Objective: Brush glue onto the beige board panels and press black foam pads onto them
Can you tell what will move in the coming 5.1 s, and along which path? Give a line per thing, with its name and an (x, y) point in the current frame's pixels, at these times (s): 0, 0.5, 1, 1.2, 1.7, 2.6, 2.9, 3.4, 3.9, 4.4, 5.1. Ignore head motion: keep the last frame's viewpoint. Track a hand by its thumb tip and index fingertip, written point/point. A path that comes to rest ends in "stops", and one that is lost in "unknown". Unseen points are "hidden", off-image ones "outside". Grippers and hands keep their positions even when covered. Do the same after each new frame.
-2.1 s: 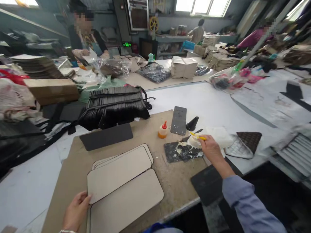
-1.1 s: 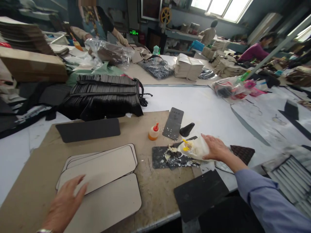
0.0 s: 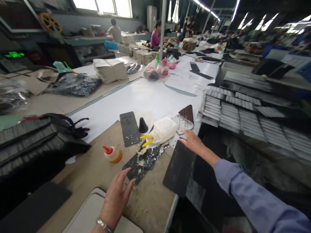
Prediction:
brown quilted fabric piece: (185, 119) (185, 119) (184, 118) (184, 118) (175, 120) (171, 124) (173, 124) (169, 125) (177, 132) stops
left hand: (133, 181)/(130, 171) (138, 165)/(133, 153) (174, 128)/(166, 116) (175, 130)/(166, 117) (170, 132)/(164, 117) (169, 132)/(165, 117) (172, 134)/(164, 116) (170, 133)/(165, 116) (173, 135)/(165, 117) (176, 133)/(168, 120) (149, 222)/(153, 201)
right hand: (180, 140)/(180, 132) (199, 161)/(197, 157) (192, 120)/(193, 122) (189, 121)/(191, 123) (180, 127)/(180, 127) (176, 129)/(172, 125) (179, 125)/(178, 124) (175, 130)/(169, 125) (179, 125)/(178, 124) (181, 119)/(179, 117) (145, 145)/(143, 145)

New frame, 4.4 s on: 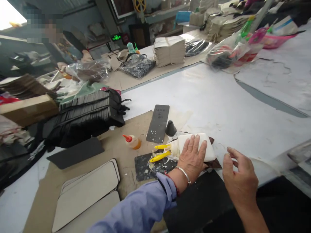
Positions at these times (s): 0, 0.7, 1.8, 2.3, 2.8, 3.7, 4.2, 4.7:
yellow-handled glue brush: (160, 157) (158, 151) hidden hidden outside (91, 184) (60, 213) (93, 197)
white plastic glue jug: (194, 148) (182, 151) stops
beige board panel: (86, 194) (86, 194) (86, 194) (86, 194) (78, 193) (68, 200) (64, 200) (56, 205)
left hand: (207, 166)/(205, 141) (123, 232)/(135, 220) outside outside (57, 212)/(60, 202) (55, 214)/(55, 215) (50, 216)/(51, 216) (44, 218)/(45, 218)
right hand: (228, 156)/(227, 148) (158, 155)/(158, 152) unknown

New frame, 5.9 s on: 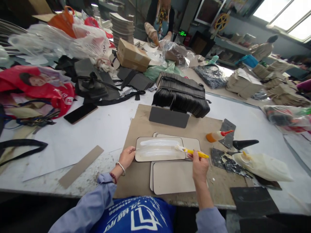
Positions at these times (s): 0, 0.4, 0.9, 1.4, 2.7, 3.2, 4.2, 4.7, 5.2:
yellow-handled glue brush: hidden (154, 152) (169, 153) (187, 162) hidden (169, 194) (179, 183) (182, 175) (190, 179)
beige board panel: (160, 149) (159, 149) (151, 148) (115, 142) (104, 141) stops
beige board panel: (177, 177) (177, 177) (177, 177) (177, 177) (179, 176) (178, 176) (180, 175) (183, 175) (180, 175)
left hand: (136, 152)/(138, 152) (134, 155)/(136, 154) (126, 154)/(128, 153) (84, 153)/(83, 149) (155, 191)/(156, 184) (151, 178)/(152, 172) (154, 170)/(155, 167) (159, 177)/(158, 178) (155, 175)/(154, 176)

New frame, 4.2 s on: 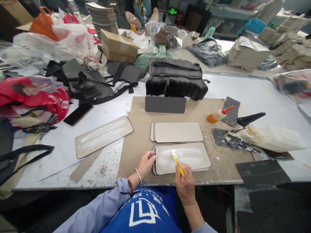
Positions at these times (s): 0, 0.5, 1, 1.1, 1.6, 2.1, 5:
yellow-handled glue brush: (178, 164) (182, 157) (191, 160) (192, 161) (217, 157) (229, 177) (199, 133)
beige board panel: (182, 158) (186, 157) (181, 157) (182, 157) (181, 159) (175, 159) (102, 112)
left hand: (155, 156)/(156, 154) (161, 162)/(160, 163) (155, 160)/(155, 161) (155, 159)/(154, 161) (155, 159)/(155, 160) (149, 155)/(151, 156) (79, 116)/(81, 116)
right hand: (177, 167)/(177, 163) (186, 156)/(185, 156) (197, 159)/(195, 160) (197, 160)/(196, 161) (222, 156)/(220, 159) (233, 171)/(229, 171) (207, 125)/(201, 127)

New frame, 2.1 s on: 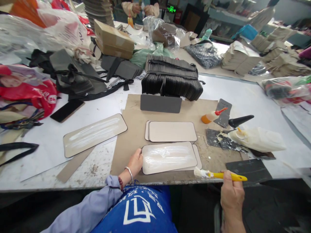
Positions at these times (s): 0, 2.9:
yellow-handled glue brush: (220, 175) (193, 133)
beige board panel: (169, 158) (94, 109)
left hand: (143, 155)/(145, 155) (69, 112)/(70, 112)
right hand: (223, 170)/(220, 170) (201, 126)/(196, 127)

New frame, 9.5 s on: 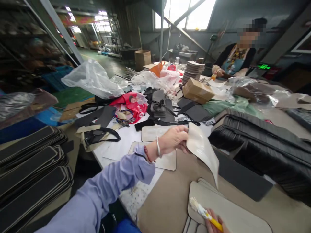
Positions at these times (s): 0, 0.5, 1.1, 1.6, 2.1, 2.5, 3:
yellow-handled glue brush: (210, 219) (224, 222) (244, 226) outside outside (224, 232) outside
beige board panel: (203, 150) (117, 133) (115, 137) stops
beige board panel: (228, 212) (228, 212) (228, 212) (228, 217) (233, 223) (225, 222) (211, 221)
left hand: (190, 140)/(193, 135) (104, 146)/(101, 144) (158, 182)/(160, 178) (192, 217)/(199, 215) (192, 196)/(192, 195) (186, 194)/(186, 196) (175, 196)/(175, 199)

